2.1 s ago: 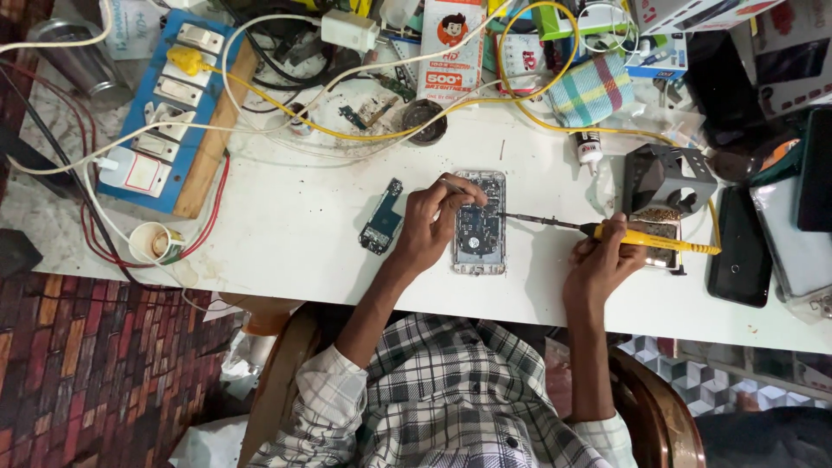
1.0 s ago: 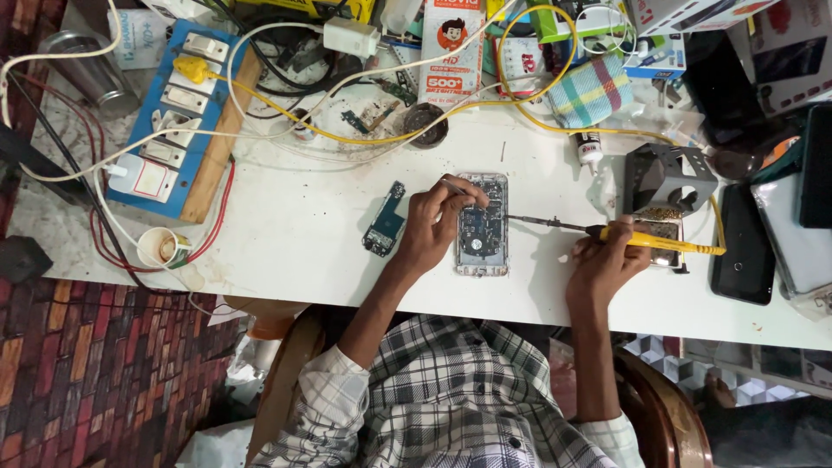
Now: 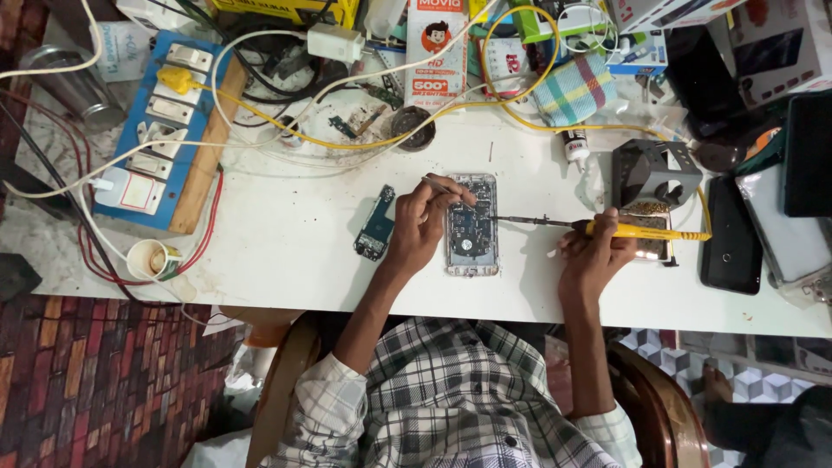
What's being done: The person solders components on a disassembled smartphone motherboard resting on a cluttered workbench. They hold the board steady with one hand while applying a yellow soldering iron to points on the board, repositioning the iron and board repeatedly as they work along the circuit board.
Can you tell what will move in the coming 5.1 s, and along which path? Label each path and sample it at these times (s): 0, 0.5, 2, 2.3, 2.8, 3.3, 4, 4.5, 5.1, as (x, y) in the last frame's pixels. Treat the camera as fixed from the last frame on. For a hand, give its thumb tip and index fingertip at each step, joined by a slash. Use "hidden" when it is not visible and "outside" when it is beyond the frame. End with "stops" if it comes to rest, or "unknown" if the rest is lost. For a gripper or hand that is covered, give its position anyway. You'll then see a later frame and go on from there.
yellow soldering iron: (598, 227) (595, 222) hidden hidden hidden (666, 232) (610, 236) (602, 233) (613, 236)
disassembled smartphone with motherboard: (471, 225) (471, 225) (471, 225) (471, 225) (471, 225) (471, 225) (471, 225) (471, 225) (488, 226)
metal tweezers: (445, 189) (448, 184) (449, 180) (450, 180) (453, 185) (447, 186) (428, 192) (408, 221) (450, 174)
left hand: (451, 194)/(459, 196) (454, 188)/(462, 191) (454, 187)/(464, 189) (455, 186)/(463, 189) (460, 188)/(468, 193) (454, 191)/(461, 194) (437, 197)/(447, 196) (412, 222)/(419, 222) (461, 181)/(469, 179)
right hand: (614, 211)/(604, 222) (608, 207)/(598, 222) (693, 308)/(687, 316) (675, 314)/(671, 327) (681, 319)/(678, 336) (694, 230)/(668, 236) (637, 228)/(608, 235) (623, 224)/(602, 229) (638, 230)/(612, 233)

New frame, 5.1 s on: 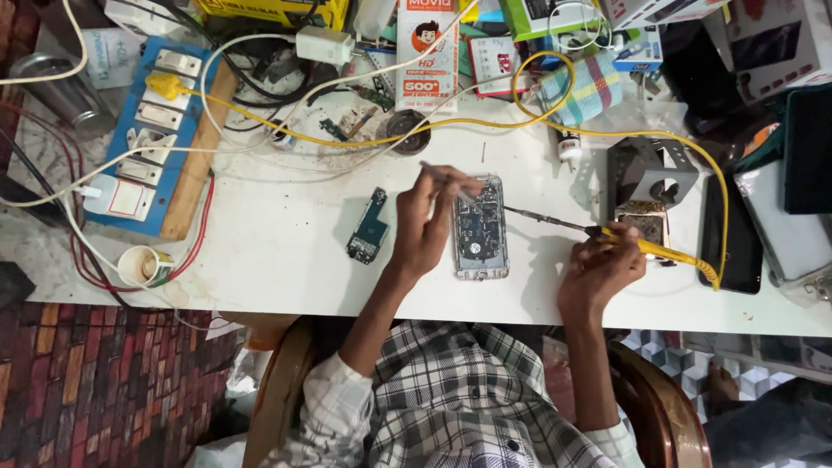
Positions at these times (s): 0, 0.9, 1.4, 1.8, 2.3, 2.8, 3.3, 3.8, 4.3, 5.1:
metal tweezers: (443, 175) (468, 195) (462, 191) (462, 193) (456, 185) (463, 185) (445, 171) (436, 171) (461, 169) (474, 158)
left hand: (454, 182)/(462, 179) (465, 200)/(479, 192) (462, 197)/(473, 196) (460, 196)/(470, 200) (461, 188)/(467, 194) (468, 190)/(473, 190) (467, 203)/(462, 187) (466, 191)/(458, 176) (472, 175)/(484, 170) (484, 168)/(492, 171)
right hand: (637, 228)/(610, 232) (640, 231)/(610, 238) (649, 241)/(611, 246) (642, 230)/(609, 237) (637, 227)/(603, 235) (638, 227)/(607, 235) (641, 223)/(607, 231) (648, 228)/(613, 237) stops

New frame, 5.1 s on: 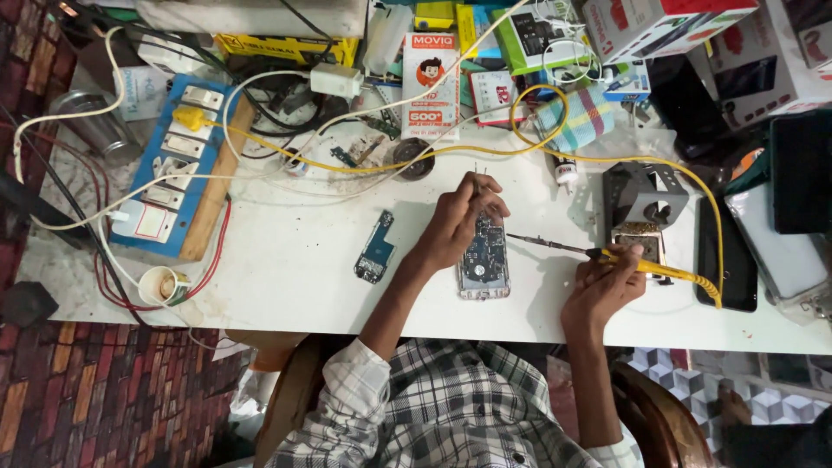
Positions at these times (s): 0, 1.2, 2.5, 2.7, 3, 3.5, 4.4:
metal tweezers: (476, 183) (448, 197) (467, 195) (466, 197) (471, 212) stops
left hand: (486, 192)/(493, 195) (460, 213)/(446, 211) (479, 203)/(480, 198) (481, 210)/(479, 203) (491, 221)/(489, 213) (491, 221)/(491, 213) (481, 218)/(486, 212)
right hand: (642, 249)/(611, 257) (641, 250)/(610, 257) (637, 251)/(606, 258) (636, 252)/(604, 259) (635, 253)/(602, 262) (633, 250)/(602, 263) (625, 247)/(604, 254)

